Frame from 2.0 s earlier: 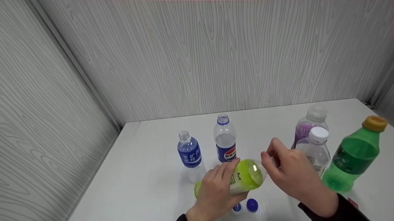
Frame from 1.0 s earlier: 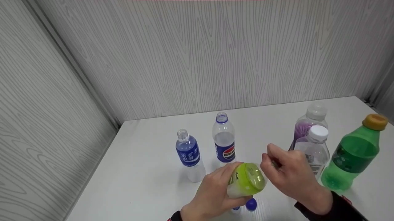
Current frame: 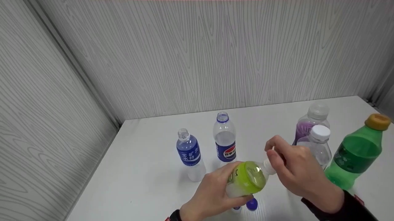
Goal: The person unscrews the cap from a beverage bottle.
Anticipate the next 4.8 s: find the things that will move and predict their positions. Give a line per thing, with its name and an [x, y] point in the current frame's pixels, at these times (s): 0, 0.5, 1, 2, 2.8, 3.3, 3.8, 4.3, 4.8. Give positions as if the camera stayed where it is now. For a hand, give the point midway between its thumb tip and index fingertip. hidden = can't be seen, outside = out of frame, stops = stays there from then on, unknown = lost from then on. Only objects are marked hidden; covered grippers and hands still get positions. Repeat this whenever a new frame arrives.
left hand: [247, 176] [244, 171] [245, 173] [248, 183] [245, 175] [248, 177] [249, 184] [248, 178] [245, 174]
right hand: [264, 151] [262, 152] [264, 155] [260, 163] [262, 156] [266, 157] [266, 164] [261, 157] [264, 155]

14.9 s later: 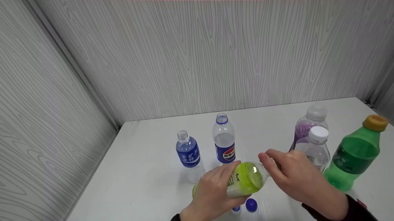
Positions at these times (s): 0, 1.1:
lime-green labeled bottle: [235, 182] [227, 173]
left hand: [244, 175] [233, 164]

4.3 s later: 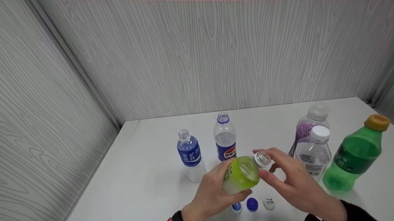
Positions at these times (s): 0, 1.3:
lime-green labeled bottle: [236, 179] [259, 149]
left hand: [243, 170] [259, 143]
right hand: [252, 160] [262, 129]

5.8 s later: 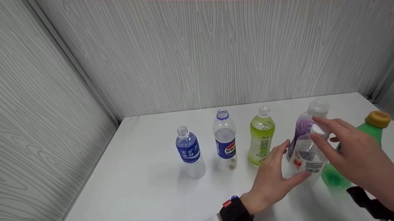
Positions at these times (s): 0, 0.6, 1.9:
clear bottle with red-and-white label and white cap: [308, 158] [302, 158] [251, 173]
left hand: [296, 151] [294, 154] [251, 166]
right hand: [308, 126] [302, 127] [269, 147]

